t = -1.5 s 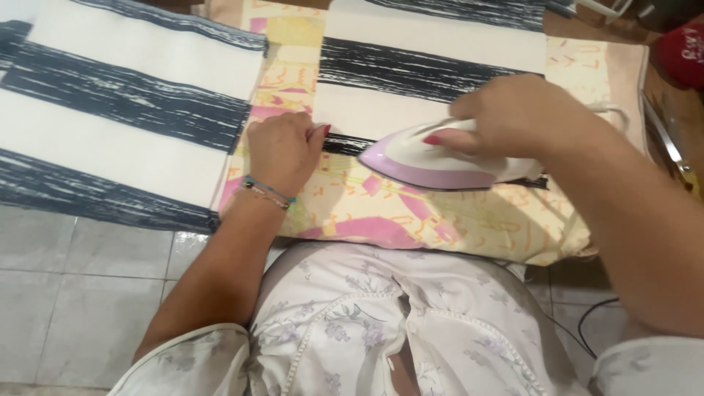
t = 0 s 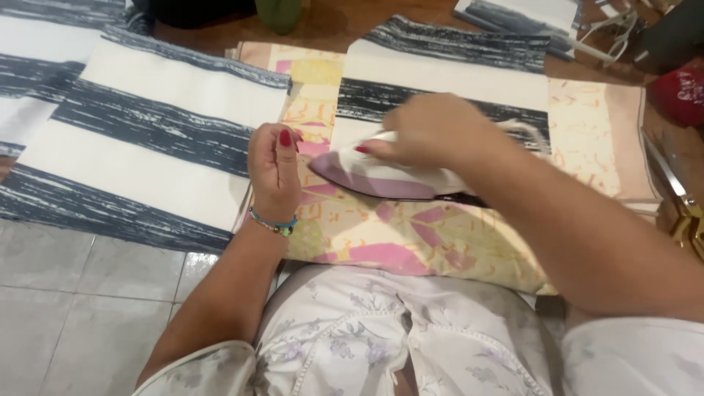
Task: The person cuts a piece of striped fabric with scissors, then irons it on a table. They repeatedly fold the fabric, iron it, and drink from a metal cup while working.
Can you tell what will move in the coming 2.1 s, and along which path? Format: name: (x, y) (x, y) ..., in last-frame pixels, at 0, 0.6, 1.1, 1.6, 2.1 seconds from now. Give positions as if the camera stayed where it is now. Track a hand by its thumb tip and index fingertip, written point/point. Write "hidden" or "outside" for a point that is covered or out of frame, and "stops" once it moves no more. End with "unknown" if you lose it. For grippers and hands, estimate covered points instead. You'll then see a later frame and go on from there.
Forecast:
white and lilac iron: (396, 172) (529, 107) (459, 106) (392, 104) (478, 187)
left hand: (280, 133)/(296, 146) (286, 132)/(299, 146) (295, 136)/(305, 149) stops
right hand: (364, 143)/(396, 140) (513, 53)/(551, 83) (433, 67)/(471, 92) (363, 67)/(402, 84) (467, 165)/(495, 166)

